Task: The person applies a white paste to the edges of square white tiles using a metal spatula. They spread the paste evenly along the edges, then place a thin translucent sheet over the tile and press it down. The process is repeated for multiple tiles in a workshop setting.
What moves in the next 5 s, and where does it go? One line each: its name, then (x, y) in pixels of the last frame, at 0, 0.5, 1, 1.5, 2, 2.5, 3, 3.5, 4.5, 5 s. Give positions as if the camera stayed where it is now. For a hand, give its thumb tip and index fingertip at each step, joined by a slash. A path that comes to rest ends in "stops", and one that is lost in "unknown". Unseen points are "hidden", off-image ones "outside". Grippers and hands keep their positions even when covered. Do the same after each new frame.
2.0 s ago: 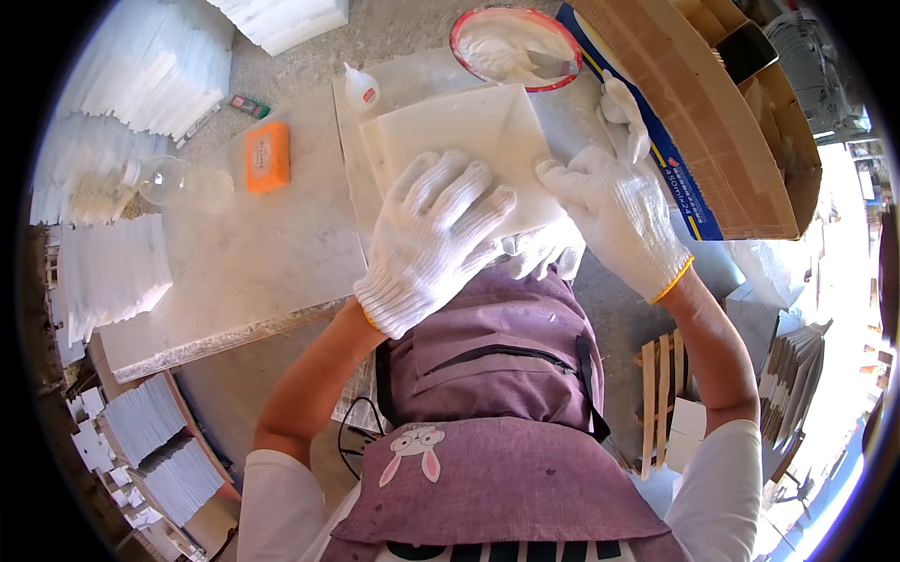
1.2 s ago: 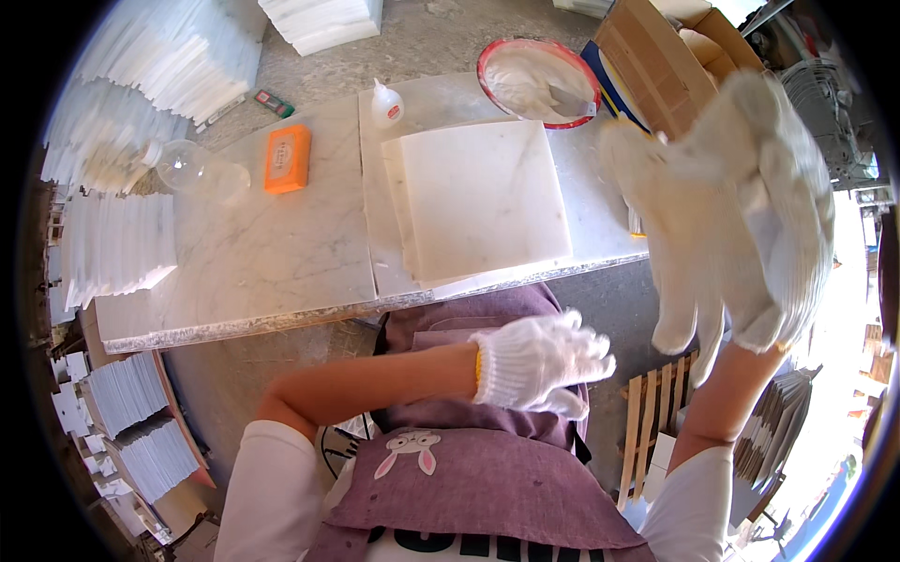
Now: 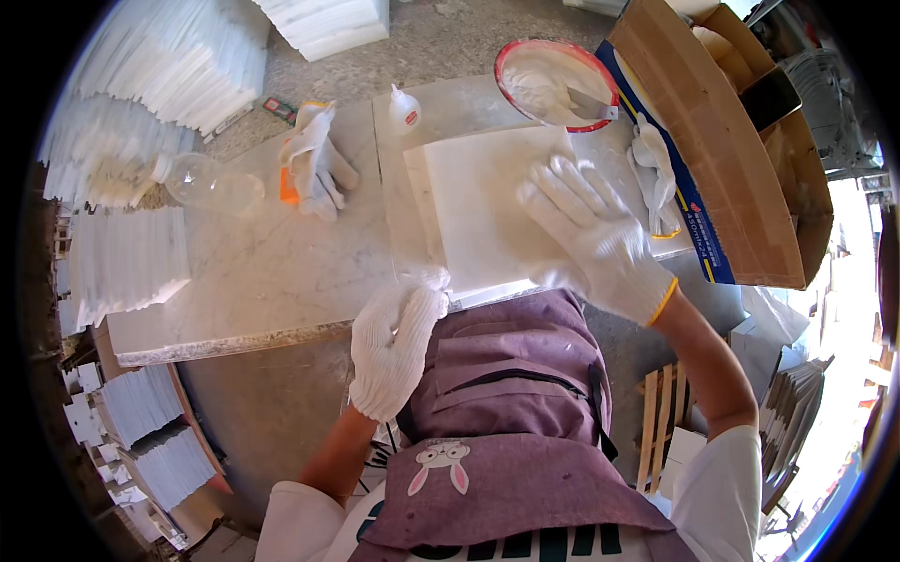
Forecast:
plain white square marble tile: (499, 209) (499, 209) (498, 209) (479, 212) (349, 221) (63, 275) (81, 264) (82, 271) (73, 266) hidden
left hand: (425, 298)/(434, 283) (397, 267)/(396, 245) (435, 235)/(415, 212) (429, 242)/(416, 242) (283, 267)/(309, 252) (60, 322)/(67, 305) (67, 279)/(76, 273) (74, 279)/(87, 282) (58, 294)/(49, 299) (520, 286)/(531, 218)
right hand: (535, 269)/(533, 194) (600, 294)/(613, 250) (555, 304)/(570, 258) (467, 331)/(456, 267) (608, 259)/(603, 217) (556, 227)/(550, 185) (558, 226)/(554, 185) (553, 222)/(545, 185) (520, 251)/(514, 218) (603, 316)/(601, 290)

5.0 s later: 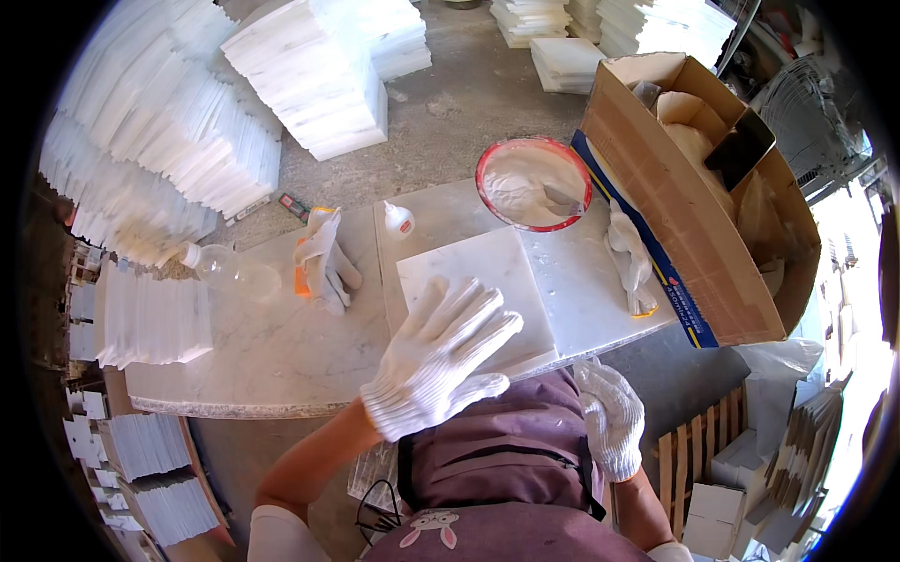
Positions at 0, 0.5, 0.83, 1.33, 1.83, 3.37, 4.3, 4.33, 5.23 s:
white square marble tile with gray veins: (475, 302) (475, 302) (475, 302) (475, 302) (475, 302) (467, 311) (491, 282) stops
left hand: (499, 376)/(507, 318) (555, 399)/(574, 321) (510, 419)/(523, 375) (504, 386)/(505, 314) (432, 411)/(440, 409) (425, 328)/(413, 324) (433, 295)/(429, 273) (433, 292)/(430, 270) (435, 287)/(431, 264)
right hand: (582, 397)/(579, 374) (624, 365)/(615, 347) (634, 361)/(623, 341) (620, 360)/(607, 343) (587, 377)/(565, 385) (542, 392)/(540, 355) (612, 315)/(621, 296) (611, 305)/(622, 284) (580, 214)/(571, 204)

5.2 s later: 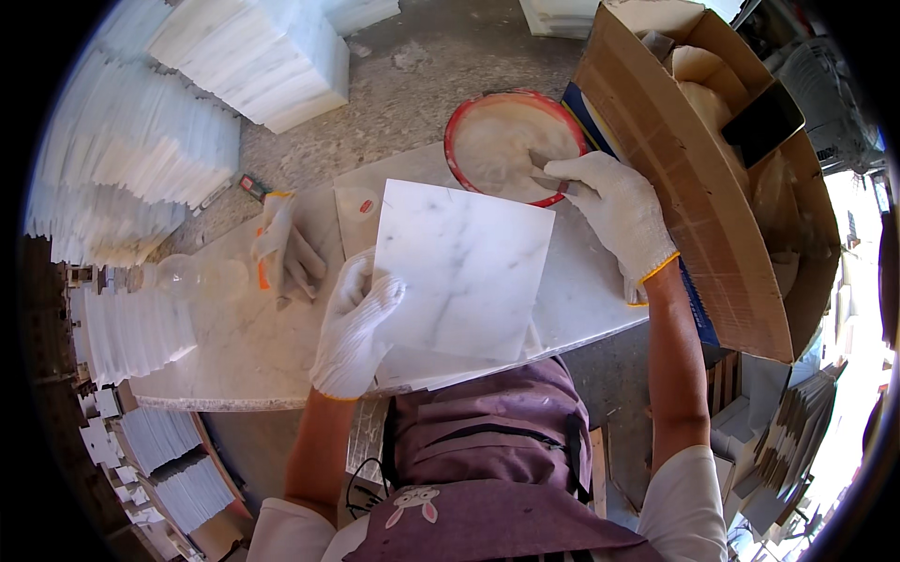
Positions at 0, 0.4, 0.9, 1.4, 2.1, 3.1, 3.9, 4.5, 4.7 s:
short wide metal scraper: (547, 164) (561, 140) stops
long narrow metal spatula blade: (550, 184) (550, 184) (550, 184) (566, 172) (535, 176) (505, 195) (525, 169) (500, 187) (502, 180)
right hand: (569, 186)/(559, 173) (599, 153)/(589, 144) (606, 173)/(616, 141) (596, 191)/(592, 174) (562, 181)/(559, 174) (546, 206)/(540, 186) (563, 187)/(559, 167) (542, 186)/(532, 176) (546, 188)/(534, 175)

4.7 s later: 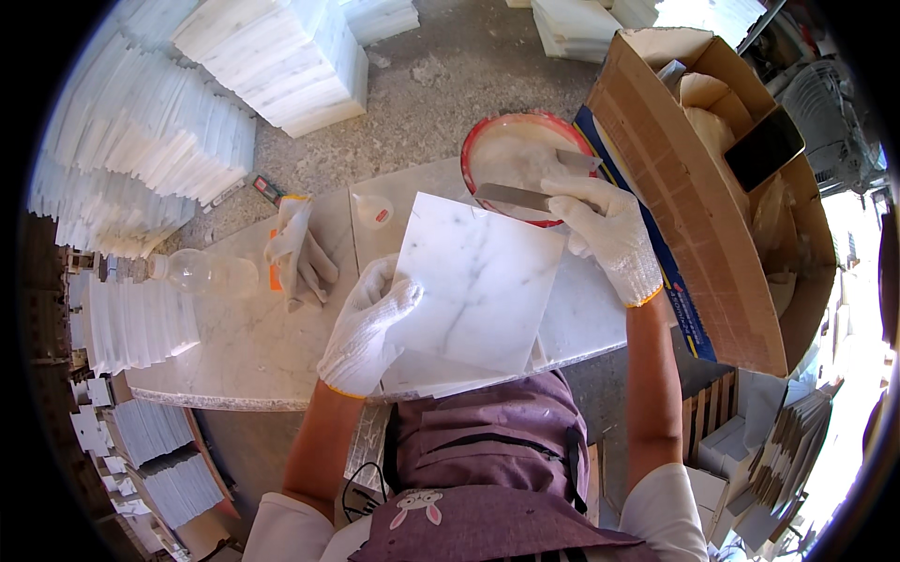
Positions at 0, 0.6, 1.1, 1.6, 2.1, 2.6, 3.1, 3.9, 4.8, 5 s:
white square marble tile with gray veins: (477, 281) (474, 282) (472, 305) (470, 335) (475, 324) (479, 330) stops
long narrow metal spatula blade: (517, 197) (516, 197) (504, 219) (521, 262) (545, 261) (501, 274) (488, 258) (622, 318) (539, 333) (559, 340)
small white squeeze bottle with red label: (374, 211) (374, 211) (374, 211) (374, 211) (374, 211) (374, 211) (374, 211) (371, 209) (373, 242) (382, 254)
left hand: (412, 284)/(418, 266) (412, 283)/(418, 267) (401, 297)/(410, 284) (417, 316)/(425, 305) (430, 300)/(417, 275) (401, 290)/(388, 266) (407, 306)/(406, 286) (379, 217)/(355, 195) (376, 258)/(375, 219) (375, 263)/(381, 212)
right hand: (558, 206)/(547, 193) (554, 204)/(546, 190) (550, 217)/(536, 204) (563, 265)/(603, 222) (578, 274)/(577, 245) (540, 272)/(534, 264) (525, 258)/(532, 252) (619, 348)/(605, 330) (567, 358)/(562, 339) (581, 366)/(577, 343)

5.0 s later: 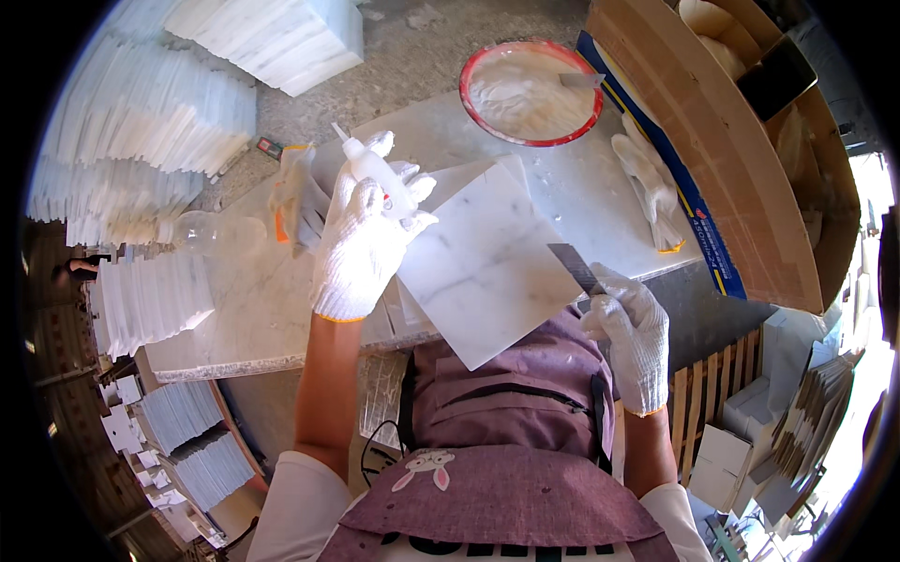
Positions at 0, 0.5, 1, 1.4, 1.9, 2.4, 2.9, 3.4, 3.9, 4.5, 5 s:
long narrow metal spatula blade: (577, 270) (601, 256) (610, 220) (605, 217) (603, 218) (604, 218) (605, 218) (615, 220) (647, 214) (644, 221) (608, 264)
small white squeeze bottle with red label: (377, 177) (418, 188) (449, 201) (477, 199) (491, 204) (491, 203) (492, 203) (431, 153) (399, 133) (404, 128) (386, 131)
left hand: (371, 188)/(377, 143) (417, 221)/(406, 161) (426, 213)/(435, 168) (435, 214)/(460, 172) (448, 209)/(476, 176) (447, 210)/(481, 175) (449, 210)/(479, 174) (429, 173)/(418, 133) (410, 129)/(398, 128) (403, 153)/(384, 125) (397, 218)/(363, 188)
right hand: (602, 298)/(597, 274) (621, 292)/(616, 272) (622, 255)/(612, 251) (619, 253)/(607, 249) (617, 253)/(605, 251) (617, 254)/(605, 251) (617, 253)/(605, 250) (625, 253)/(613, 251) (652, 250)/(644, 241) (641, 250)/(623, 225) (616, 289)/(608, 278)

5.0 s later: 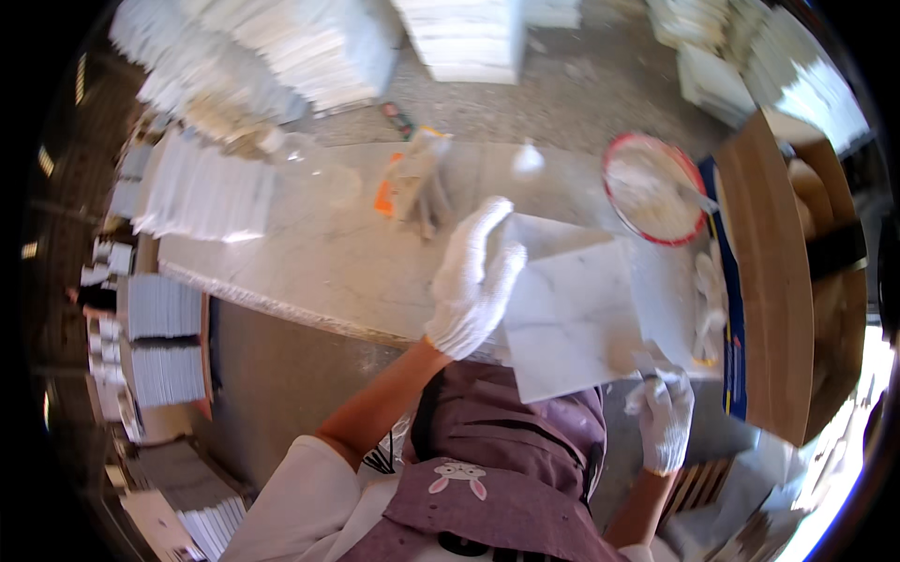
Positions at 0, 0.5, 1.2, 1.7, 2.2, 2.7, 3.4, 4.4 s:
long narrow metal spatula blade: (655, 358) (613, 378) (673, 242) (648, 225) (676, 296) (656, 341) (676, 336) (738, 362)
left hand: (513, 248)/(499, 207) (541, 274)/(555, 235) (556, 302)/(581, 271) (558, 299)/(579, 270) (559, 295)/(580, 270) (561, 295)/(581, 268) (578, 326)/(606, 282) (633, 336)/(639, 264)
right hand: (655, 381)/(650, 370) (633, 396)/(629, 381) (694, 264)/(694, 249) (673, 242)/(668, 234) (704, 325)/(698, 308) (675, 371)/(678, 353) (693, 375)/(697, 357) (723, 386)/(714, 375)

